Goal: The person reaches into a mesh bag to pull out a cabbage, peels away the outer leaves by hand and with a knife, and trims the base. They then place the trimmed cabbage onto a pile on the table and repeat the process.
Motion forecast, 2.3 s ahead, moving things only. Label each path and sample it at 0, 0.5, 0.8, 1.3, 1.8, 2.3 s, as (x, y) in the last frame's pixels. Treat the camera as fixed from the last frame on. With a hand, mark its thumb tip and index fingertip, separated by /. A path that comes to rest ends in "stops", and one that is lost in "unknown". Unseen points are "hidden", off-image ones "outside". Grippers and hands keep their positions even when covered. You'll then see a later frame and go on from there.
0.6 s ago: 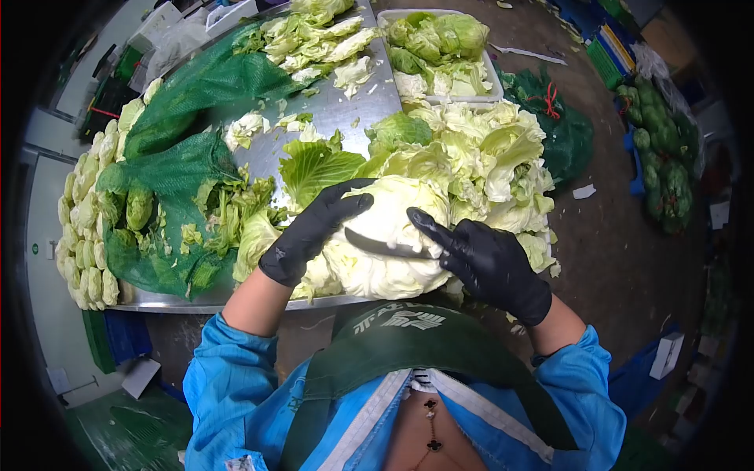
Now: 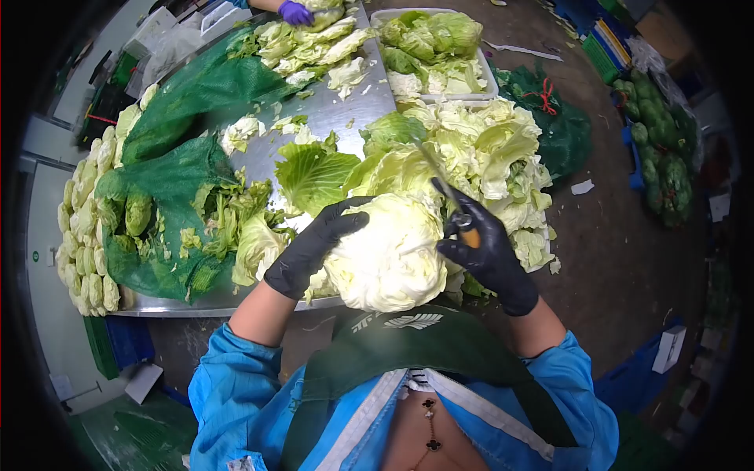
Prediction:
pale cabbage head: (386, 252) (368, 225) (298, 201) (353, 178) (379, 232) (382, 230)
curved knife with wooden handle: (443, 185) (491, 163) (509, 149) (501, 192) (361, 232) (374, 272)
pale outer cabbage leaf: (429, 241) (432, 222) (469, 206) hidden hidden hidden
left hand: (363, 216)/(374, 205) (331, 193)/(354, 174) (328, 189)/(328, 152) (287, 205)/(339, 168) (373, 273)/(374, 189) (378, 270)/(364, 194)
right hand: (437, 234)/(445, 189) (464, 197)/(462, 189) (476, 201)/(496, 162) (419, 218)/(430, 198) (398, 268)/(388, 194) (405, 271)/(379, 228)

